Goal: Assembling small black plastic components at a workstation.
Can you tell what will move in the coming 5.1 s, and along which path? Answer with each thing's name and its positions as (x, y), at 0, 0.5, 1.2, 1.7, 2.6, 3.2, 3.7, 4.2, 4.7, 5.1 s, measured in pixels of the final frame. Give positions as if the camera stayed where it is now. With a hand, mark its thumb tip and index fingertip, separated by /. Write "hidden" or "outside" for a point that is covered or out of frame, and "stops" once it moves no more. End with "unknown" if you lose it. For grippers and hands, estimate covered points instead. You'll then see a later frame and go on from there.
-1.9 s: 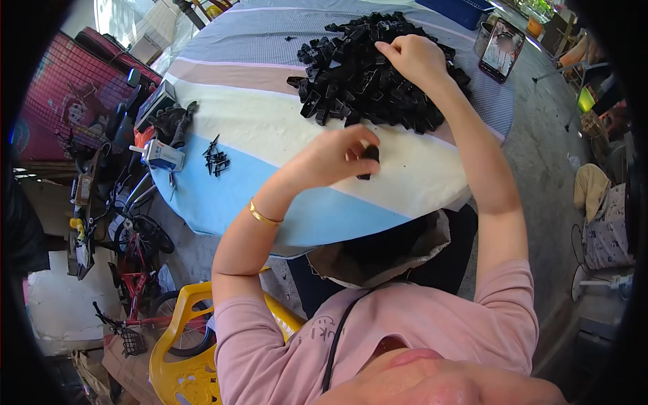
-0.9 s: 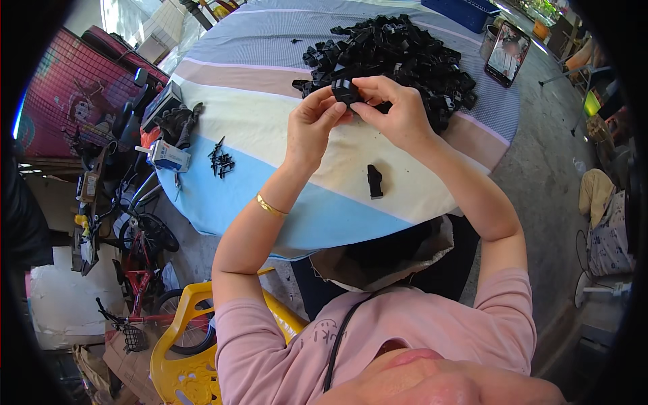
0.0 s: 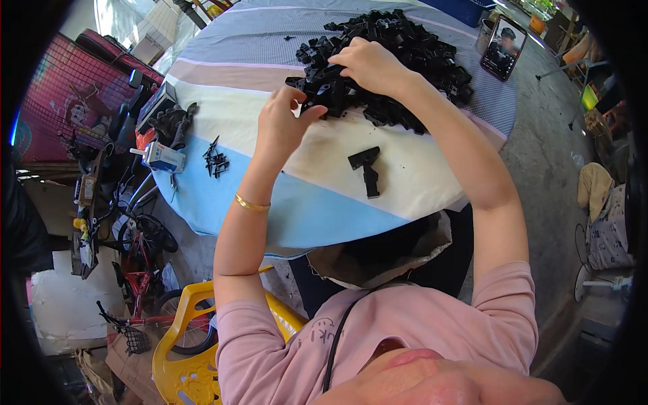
black plastic component: hidden (348, 64) (331, 105) (333, 104) (371, 149) stops
black plastic component: hidden hidden hidden hidden hidden (398, 47) (332, 92) (330, 97) (339, 157) (339, 157)
left hand: (320, 109)/(300, 98) (340, 101)/(332, 86) (350, 117)/(318, 87) (330, 102)/(313, 83) (335, 116)/(323, 102) (348, 110)/(351, 93) (338, 106)/(327, 94) (329, 103)/(329, 86) (334, 116)/(321, 107) (330, 99)/(319, 86)
right hand: (343, 72)/(330, 60) (359, 64)/(348, 56) (344, 99)/(334, 95) (344, 101)/(334, 89) (417, 69)/(415, 56) (387, 47)/(392, 39) (346, 101)/(342, 83) (339, 109)/(335, 88) (448, 67)/(443, 55) (392, 61)/(392, 49)

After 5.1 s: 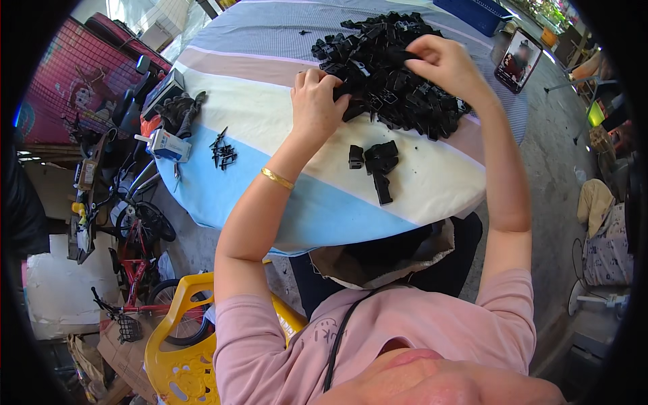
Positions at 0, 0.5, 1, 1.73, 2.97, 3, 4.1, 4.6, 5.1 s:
black plastic component: (405, 58) (336, 86) (337, 80) (333, 103) (348, 150) stops
black plastic component: hidden hidden hidden hidden (343, 79) (343, 79) (327, 158) stops
left hand: (345, 97)/(334, 83) (327, 107)/(320, 85) (333, 87)/(325, 70) (330, 96)/(331, 80) (330, 89)/(334, 76) (329, 87)/(333, 74) (340, 104)/(333, 106) (348, 104)/(346, 92) (339, 88)/(339, 80)
right hand: (411, 65)/(412, 52) (347, 84)/(347, 73) (350, 85)/(350, 72) (372, 50)/(370, 39) (357, 93)/(350, 70) (357, 92)/(350, 69) (363, 120)/(354, 107) (366, 100)/(354, 80) (353, 106)/(351, 88)

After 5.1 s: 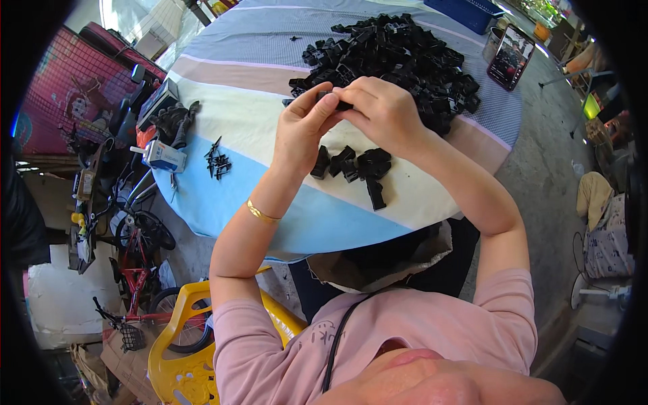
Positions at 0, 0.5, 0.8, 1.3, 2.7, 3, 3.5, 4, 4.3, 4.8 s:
black plastic component: (338, 101) (341, 153) (332, 160) stops
black plastic component: hidden hidden (298, 99) (334, 89) (344, 178) stops
black plastic component: hidden hidden hidden hidden hidden (300, 97) (323, 87) (328, 89) (326, 88) (296, 85)
left hand: (328, 95)/(329, 86) (354, 137)/(350, 135) (301, 103)/(290, 90) (333, 99)/(329, 94) (336, 130)/(334, 129) (302, 102)/(297, 89) (306, 85)/(315, 83) (325, 99)/(321, 81) (325, 99)/(320, 80) (303, 88)/(302, 73)
right hand: (344, 112)/(340, 94) (447, 37)/(454, 37) (447, 55)/(456, 50) (349, 79)/(330, 66) (348, 73)/(336, 59) (332, 86)/(318, 75) (334, 85)/(327, 80) (339, 84)/(328, 77) (342, 82)/(327, 71) (341, 68)/(330, 55)

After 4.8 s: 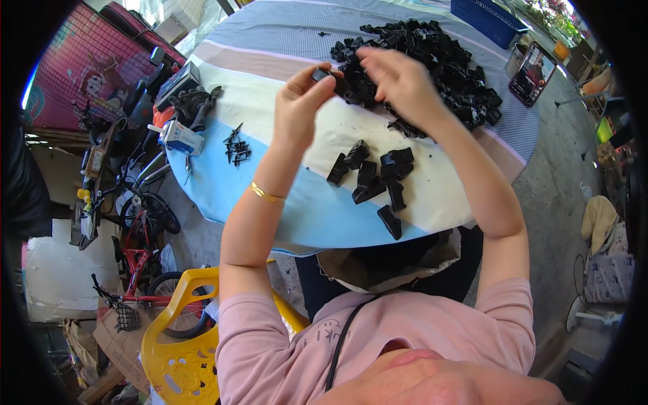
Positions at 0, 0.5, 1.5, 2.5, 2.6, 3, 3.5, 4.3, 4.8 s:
black plastic component: (326, 79) (336, 152) stops
black plastic component: hidden hidden hidden (350, 86) (353, 112) (362, 155) stops
black plastic component: hidden hidden hidden hidden hidden hidden (378, 76) (361, 112) (367, 144)
left hand: (333, 83)/(332, 68) (330, 82)/(326, 70) (359, 48)/(361, 45) (362, 82)/(360, 70) (365, 116)/(364, 102) (368, 80)/(371, 66) (384, 90)/(380, 69) (361, 115)/(367, 106) (373, 85)/(363, 80)
right hand: (372, 68)/(361, 54) (380, 101)/(367, 92) (417, 59)/(422, 49) (408, 57)/(410, 44) (432, 54)/(432, 44) (441, 76)/(435, 64) (395, 79)/(391, 68) (406, 74)/(398, 64) (410, 73)/(407, 59)

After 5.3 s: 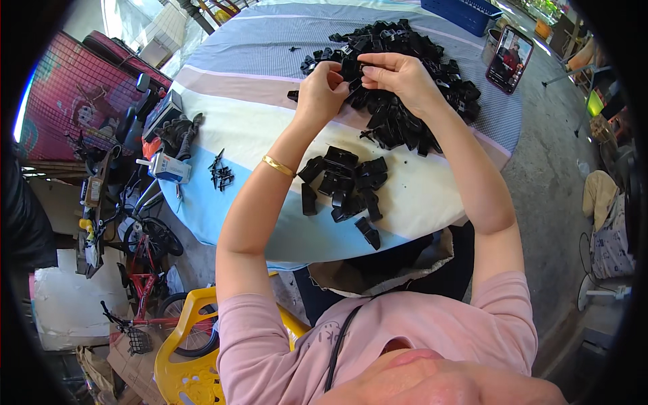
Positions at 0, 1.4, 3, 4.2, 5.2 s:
black plastic component: (350, 71) (326, 85) (353, 135) stops
black plastic component: hidden hidden (327, 94) (347, 162) hidden
left hand: (350, 86)/(341, 81) (327, 94)/(327, 77) (324, 101)/(320, 95) (348, 158)/(355, 146) (332, 106)/(327, 97)
right hand: (365, 69)/(358, 57) (340, 90)/(339, 77) (342, 77)/(334, 77) (361, 60)/(364, 45) (363, 84)/(359, 70)

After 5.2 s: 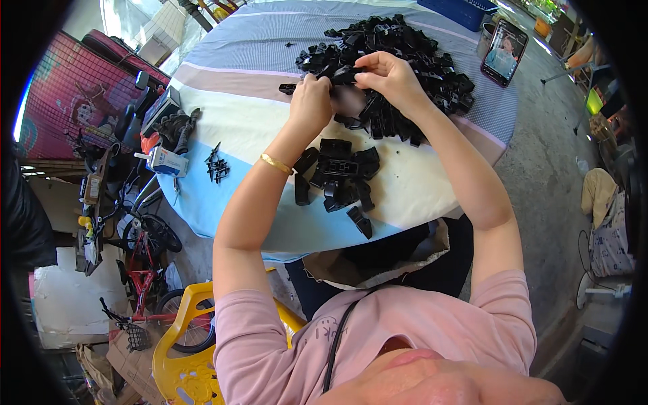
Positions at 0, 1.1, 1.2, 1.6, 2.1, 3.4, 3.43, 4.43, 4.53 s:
black plastic component: (345, 76) (323, 89) (320, 89) (304, 141) hidden hidden hidden hidden hidden
bunch of black plastic components: hidden hidden hidden (338, 178) (364, 226) hidden hidden hidden hidden
left hand: (328, 99)/(323, 90) (320, 90)/(315, 75) (318, 89)/(313, 74) (306, 147)/(301, 118) (364, 247)/(368, 200) (380, 256)/(392, 266) (379, 257)/(391, 267) (381, 247)/(384, 257) (383, 250)/(383, 257)
right hand: (357, 76)/(354, 63) (332, 101)/(331, 71) (330, 105)/(329, 71) (324, 168)/(322, 132) (371, 240)/(359, 200) (391, 273)/(394, 262) (390, 274)/(395, 263) (381, 278)/(380, 269) (377, 278)/(374, 270)

